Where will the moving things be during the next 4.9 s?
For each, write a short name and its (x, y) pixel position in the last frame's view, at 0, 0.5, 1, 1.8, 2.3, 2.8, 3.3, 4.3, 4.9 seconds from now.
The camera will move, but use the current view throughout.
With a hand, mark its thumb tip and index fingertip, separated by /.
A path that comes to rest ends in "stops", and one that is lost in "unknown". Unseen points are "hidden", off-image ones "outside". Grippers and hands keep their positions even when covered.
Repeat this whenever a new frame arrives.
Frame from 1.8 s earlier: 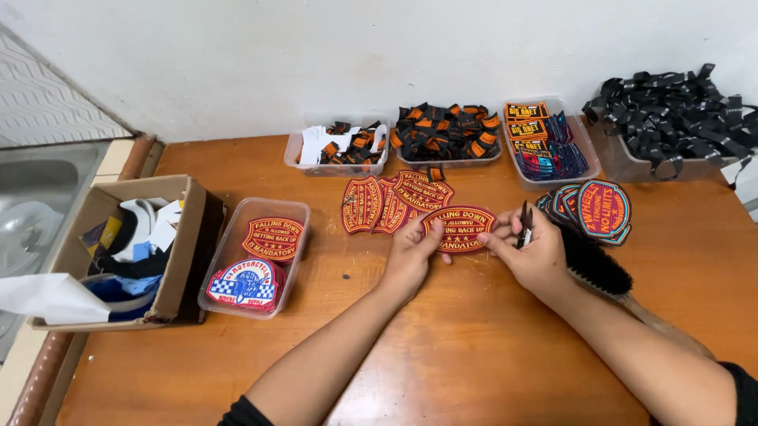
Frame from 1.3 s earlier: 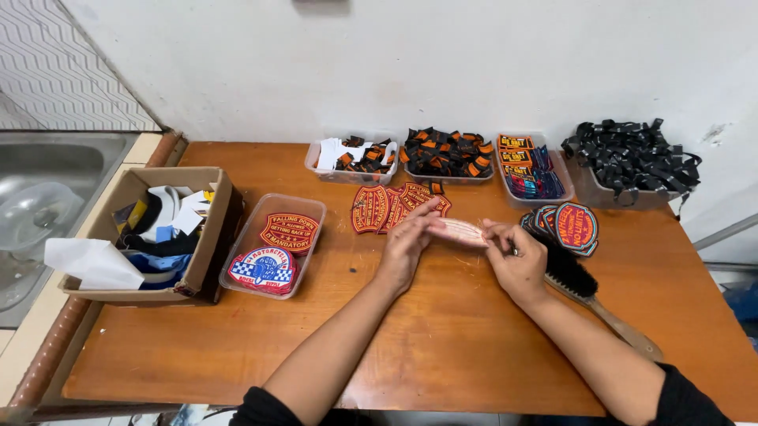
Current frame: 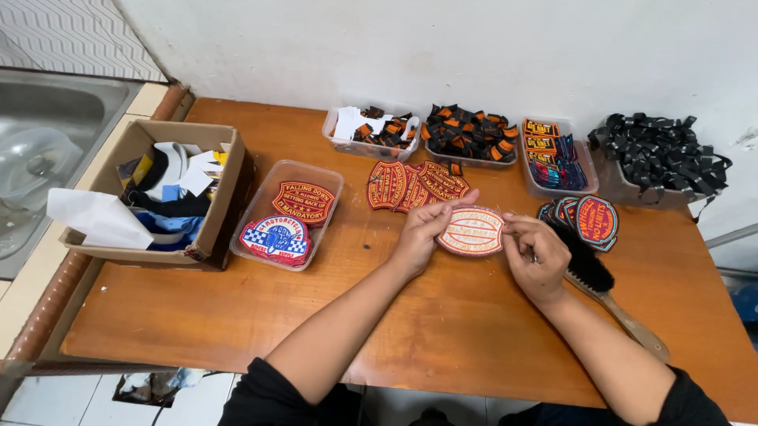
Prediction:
red and gold embroidered patch: (471, 231) (466, 236) (495, 198) (310, 205) stops
red and gold embroidered patch: (443, 181) (443, 181) (443, 181) (443, 181) (443, 181) (443, 181) (449, 198) (467, 200) (457, 204)
black thread snips: (533, 253) (521, 264) (577, 229) (321, 175) (317, 198) (332, 176) (469, 221) (529, 210) (526, 216)
left hand: (452, 204)/(472, 196) (468, 218)/(471, 206) (454, 208)/(471, 216) (475, 221)/(491, 208) (472, 227)/(488, 208) (471, 228)/(483, 221) (465, 254)/(476, 258) (459, 199)/(471, 215) (470, 213)/(472, 207)
right hand: (504, 225)/(523, 257) (493, 227)/(512, 257) (527, 203)/(554, 238) (329, 189)/(337, 184) (324, 221)/(331, 199) (317, 191)/(333, 178) (466, 228)/(465, 219) (503, 195)/(517, 222) (484, 208)/(517, 228)

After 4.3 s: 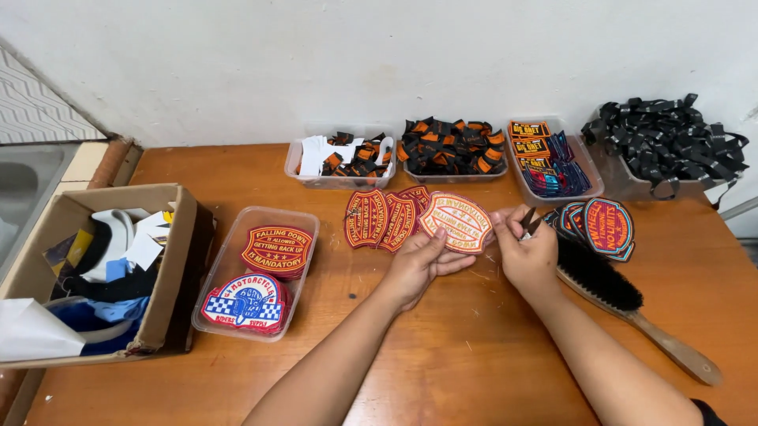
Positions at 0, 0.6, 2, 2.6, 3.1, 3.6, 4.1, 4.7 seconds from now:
red and gold embroidered patch: (456, 222) (446, 228) (459, 244) (437, 233) stops
black thread snips: (527, 225) (525, 233) (537, 218) (485, 224) (479, 227) (484, 228) (484, 228) (492, 223)
left hand: (446, 224)/(463, 239) (462, 240)/(463, 231) (462, 242)/(463, 226) (448, 225)/(444, 216) (450, 222)/(450, 218) (454, 230)/(453, 224) (452, 229)/(452, 222) (445, 226)/(446, 217)
right hand: (495, 212)/(515, 240) (477, 228)/(517, 247) (487, 218)/(524, 228) (472, 226)/(480, 208) (463, 228)/(470, 218) (468, 226)/(475, 217) (470, 225)/(476, 216) (476, 220)/(482, 216)

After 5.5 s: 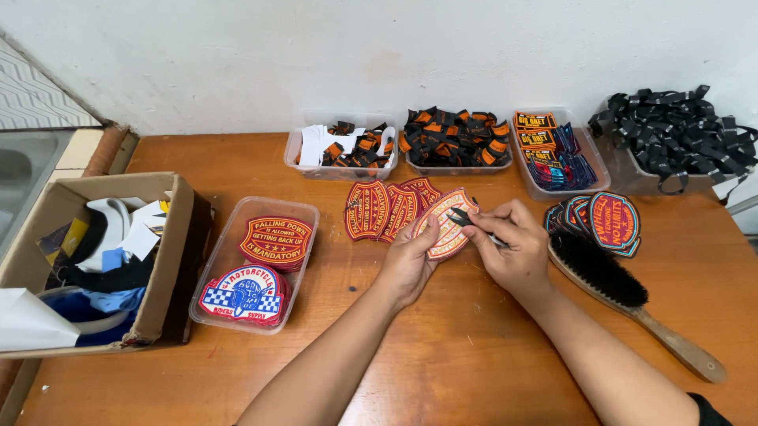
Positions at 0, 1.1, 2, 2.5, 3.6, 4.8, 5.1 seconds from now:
black thread snips: (476, 226) (514, 216) (472, 225) stops
right hand: (467, 224)/(468, 214) (470, 237)/(507, 185) (467, 224)/(464, 204) (466, 225)/(465, 205) (467, 226)/(466, 210) (466, 228)/(464, 216) (464, 229)/(462, 216)

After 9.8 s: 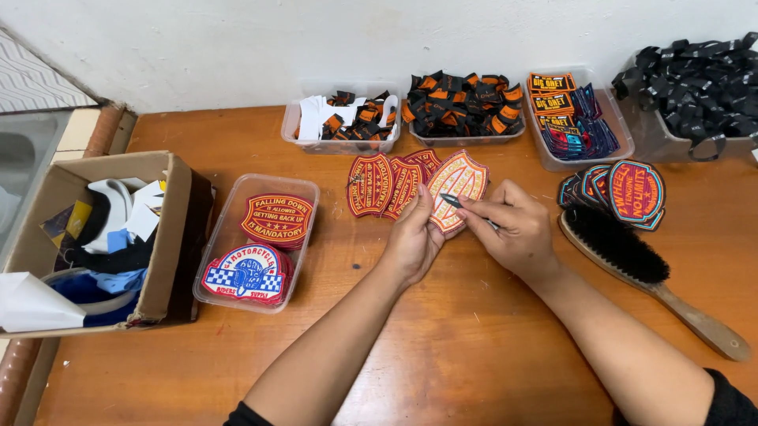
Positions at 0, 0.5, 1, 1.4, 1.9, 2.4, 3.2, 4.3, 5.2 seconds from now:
red and gold embroidered patch: (456, 192) (452, 212) (451, 214) (450, 214) (452, 215) (450, 213) (451, 212) (450, 214) (447, 203)
black thread snips: (470, 211) (484, 213) (475, 215) (467, 214) (469, 210) (473, 220) (475, 218) (471, 225) (506, 187)
left hand: (423, 184)/(453, 177) (431, 190)/(450, 189) (435, 190)/(455, 192) (431, 186)/(456, 189) (416, 182)/(458, 187) (412, 182)/(452, 189) (412, 181)/(453, 188) (413, 181)/(451, 190) (464, 202)/(455, 194)
right hand: (465, 206)/(460, 200) (468, 213)/(472, 199) (462, 217)/(464, 202) (461, 216)/(461, 206) (466, 207)/(466, 208) (464, 219)/(467, 217) (468, 217)/(469, 212) (461, 222)/(460, 224) (491, 187)/(492, 169)

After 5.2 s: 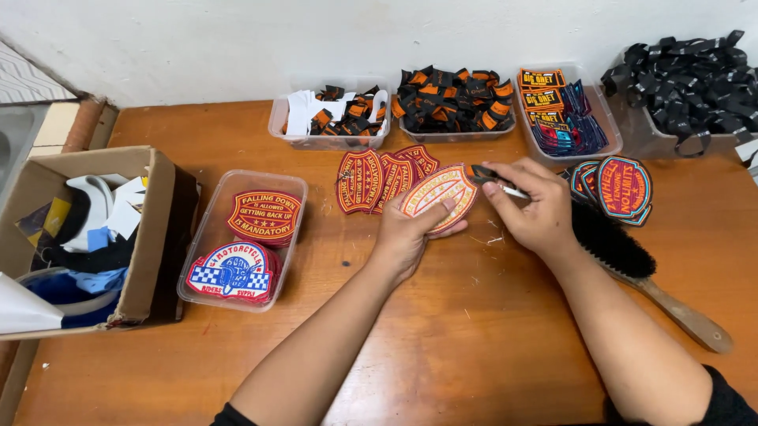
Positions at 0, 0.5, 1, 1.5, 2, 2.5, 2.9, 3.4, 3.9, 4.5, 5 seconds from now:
black thread snips: (497, 182) (485, 190) (483, 186) (490, 181) (482, 199) (487, 195) (482, 200) (482, 200) (482, 199) (483, 200) (508, 180)
left hand: (455, 198)/(447, 190) (457, 197)/(447, 187) (454, 197)/(446, 186) (453, 197)/(445, 186) (439, 185)/(443, 184) (441, 185)/(443, 183) (442, 185)/(444, 183) (442, 184)/(445, 183) (443, 184)/(443, 183) (443, 184)/(443, 183) (434, 181)/(444, 184)
right hand: (482, 182)/(483, 165) (473, 194)/(475, 178) (475, 189)/(474, 176) (483, 178)/(474, 170) (468, 200)/(474, 189) (472, 194)/(477, 184) (470, 200)/(476, 191) (469, 199)/(475, 193) (470, 198)/(473, 193) (470, 197)/(473, 193) (499, 177)/(495, 167)

